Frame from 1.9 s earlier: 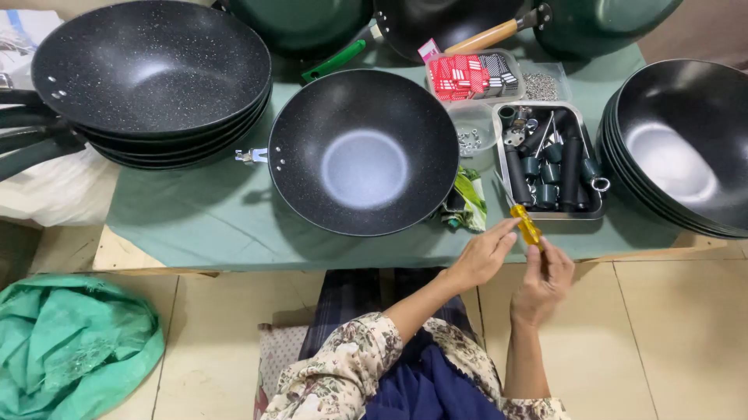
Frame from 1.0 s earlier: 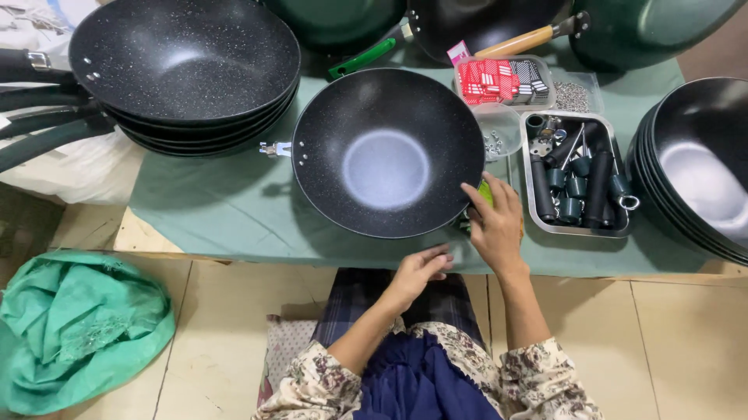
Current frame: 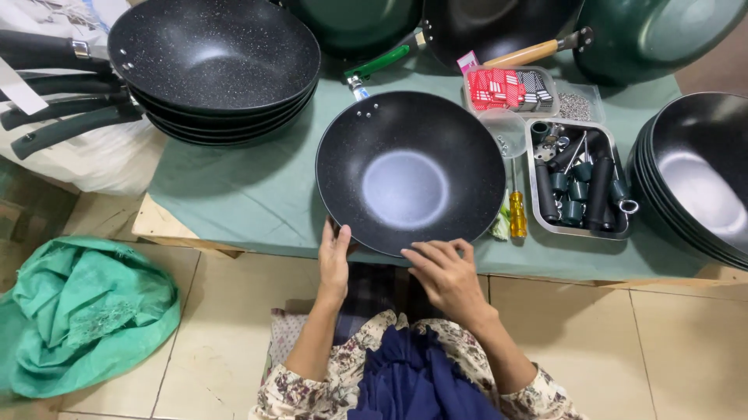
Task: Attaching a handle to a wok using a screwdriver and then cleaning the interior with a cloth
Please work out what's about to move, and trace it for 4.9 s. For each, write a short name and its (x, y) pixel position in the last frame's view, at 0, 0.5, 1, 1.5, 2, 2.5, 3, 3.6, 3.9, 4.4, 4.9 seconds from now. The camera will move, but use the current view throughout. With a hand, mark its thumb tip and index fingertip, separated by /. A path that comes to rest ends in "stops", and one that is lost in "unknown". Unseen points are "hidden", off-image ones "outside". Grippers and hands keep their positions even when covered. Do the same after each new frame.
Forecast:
black speckled wok with metal bracket: (410, 174) (407, 166) (406, 164) (402, 162) (401, 160) (397, 154) stops
black tubular handle grip: (546, 192) (546, 192) (546, 192) (546, 192) (546, 192) (546, 192) (546, 192) (546, 192) (547, 185) (556, 209) (562, 235)
left hand: (348, 226)/(332, 210) (345, 211)/(326, 198) (347, 219)/(328, 201) (351, 210)/(324, 197) (340, 201)/(323, 186) (321, 174)/(310, 156) (408, 182)/(412, 159) (543, 231)/(546, 224) (534, 232)/(539, 222) (509, 216)/(508, 222) (501, 208)/(516, 211)
right hand: (408, 267)/(404, 253) (434, 245)/(425, 237) (399, 246)/(397, 231) (407, 244)/(409, 229) (404, 237)/(404, 223) (436, 225)/(438, 209) (453, 224)/(450, 215) (552, 210)/(556, 201) (543, 203)/(553, 193) (587, 228)/(596, 215) (589, 251)/(584, 234)

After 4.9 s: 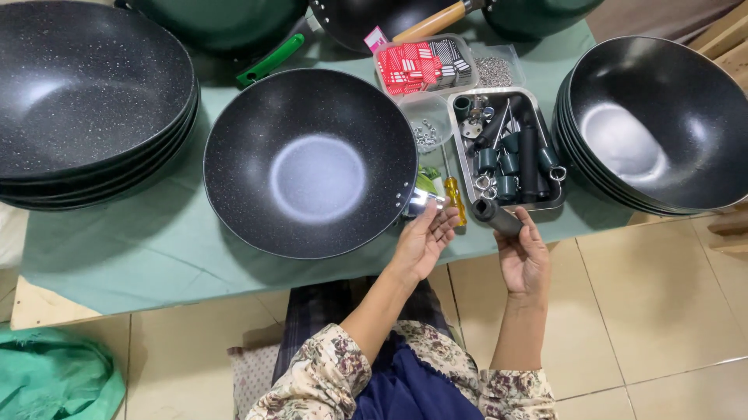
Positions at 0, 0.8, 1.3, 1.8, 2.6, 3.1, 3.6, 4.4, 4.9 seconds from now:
black tubular handle grip: (498, 217) (491, 220) (490, 219) (493, 217) (491, 220) (485, 217) (485, 215) (477, 212) (476, 212)
left hand: (432, 203)/(449, 201) (428, 199)/(438, 209) (434, 197)/(435, 210) (429, 194)/(437, 208) (429, 195)/(439, 206) (429, 196)/(437, 208) stops
right hand: (526, 227)/(519, 209) (532, 230)/(532, 214) (531, 230)/(538, 216) (535, 230)/(539, 212) (528, 232)/(528, 212) (523, 227)/(526, 209) (527, 222)/(532, 206) (507, 217)/(518, 201) (505, 218)/(513, 202)

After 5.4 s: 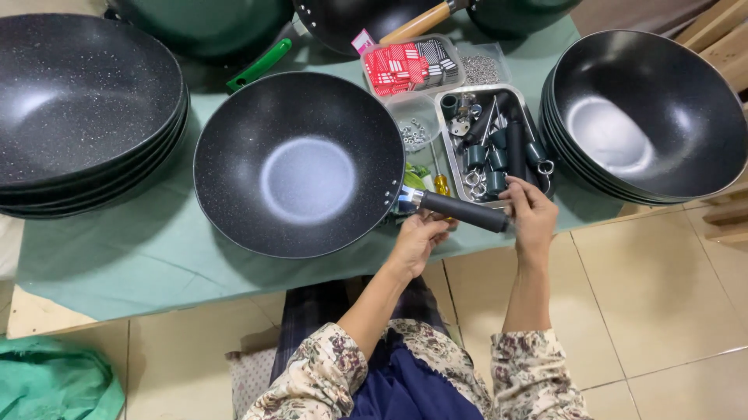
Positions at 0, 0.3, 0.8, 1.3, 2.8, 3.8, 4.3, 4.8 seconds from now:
dark green end cap with eye bolt: (475, 156) (475, 156) (478, 156) (547, 155) (408, 279) (584, 278) (583, 256) (537, 221)
left hand: (450, 224)/(445, 210) (464, 218)/(465, 209) (458, 220)/(459, 202) (453, 248)/(460, 236) (411, 269)/(422, 252) (467, 211)/(467, 215) (466, 205)/(469, 202) (466, 197)/(468, 204)
right hand: (514, 183)/(508, 178) (473, 165)/(482, 156) (468, 162)/(483, 159) (534, 162)/(545, 141) (435, 263)/(427, 255) (615, 284)/(608, 284) (617, 260)/(608, 260) (568, 217)/(560, 211)

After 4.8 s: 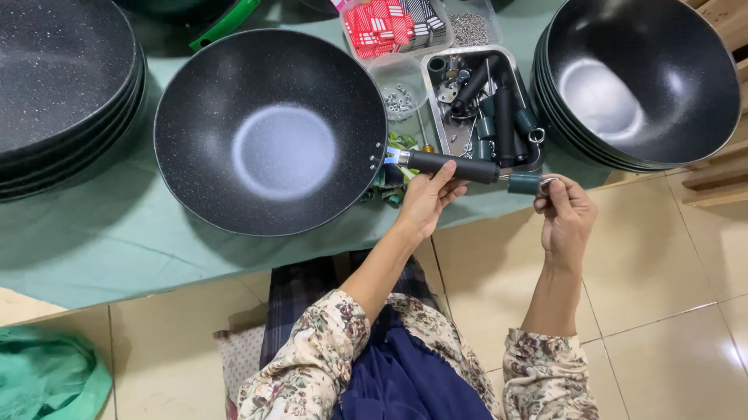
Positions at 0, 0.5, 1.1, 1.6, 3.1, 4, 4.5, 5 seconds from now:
black speckled wok with metal bracket: (270, 133) (270, 133) (269, 134) (267, 133) (255, 130) stops
black tubular handle grip: (453, 167) (453, 166) (452, 165) (447, 163) (436, 156) stops
dark green end cap with eye bolt: (525, 184) (514, 175) (509, 172) (505, 171) (491, 163) stops
left hand: (452, 162)/(455, 169) (449, 159)/(451, 165) (446, 159)/(450, 165) (479, 164)/(481, 172) (464, 155)/(464, 160) (462, 152)/(462, 156) stops
right hand: (555, 180)/(547, 174) (547, 174)/(536, 170) (530, 171)/(530, 165) (540, 169)/(515, 159) (522, 172)/(529, 154) (516, 165)/(519, 149) (512, 159)/(519, 141) (511, 167)/(518, 149)

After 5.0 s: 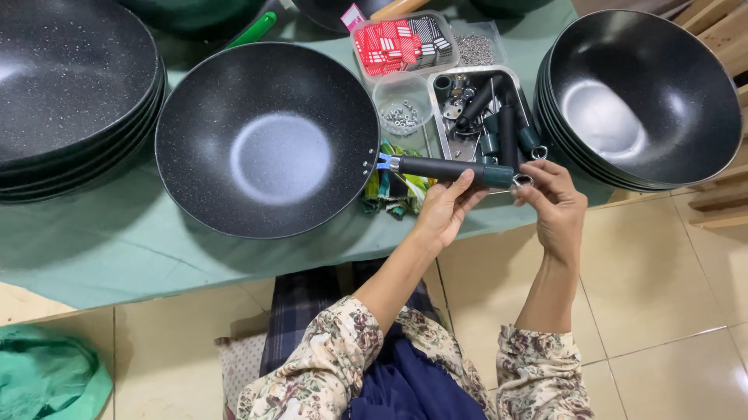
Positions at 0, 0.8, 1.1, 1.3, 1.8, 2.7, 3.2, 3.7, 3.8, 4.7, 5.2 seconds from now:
left hand: (469, 169)/(471, 171) (470, 169)/(473, 171) (470, 169)/(472, 173) (468, 170)/(470, 172) (470, 170)/(470, 173) (470, 171)/(471, 174) (491, 176)/(487, 178) stops
right hand: (519, 186)/(526, 168) (524, 180)/(531, 166) (530, 168)/(534, 163) (530, 170)/(524, 169) (524, 174)/(524, 165) (523, 184)/(523, 167) (520, 170)/(519, 166) (519, 195)/(532, 171) (519, 193)/(531, 170) (518, 184)/(521, 173) (516, 184)/(520, 177)

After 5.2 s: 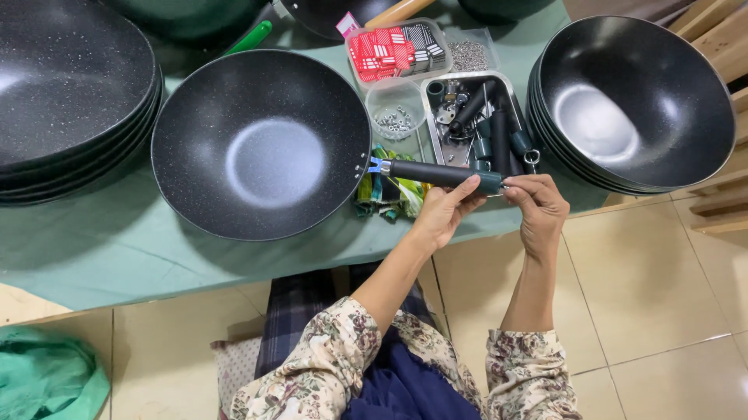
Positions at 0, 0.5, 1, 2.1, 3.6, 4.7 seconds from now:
black speckled wok with metal bracket: (262, 145) (264, 146) (266, 147) (264, 145) (267, 146) (283, 149)
black tubular handle grip: (431, 174) (435, 175) (437, 175) (435, 172) (439, 173) (446, 171)
left hand: (478, 176)/(474, 178) (384, 166)/(392, 177) (386, 164)/(390, 174) (385, 161)/(393, 166) (389, 163)/(395, 169) (419, 170)/(425, 164)
right hand: (505, 185)/(509, 179) (511, 181)/(511, 177) (520, 180)/(517, 171) (508, 178)/(510, 166) (513, 163)/(513, 154) (467, 138)/(469, 131)

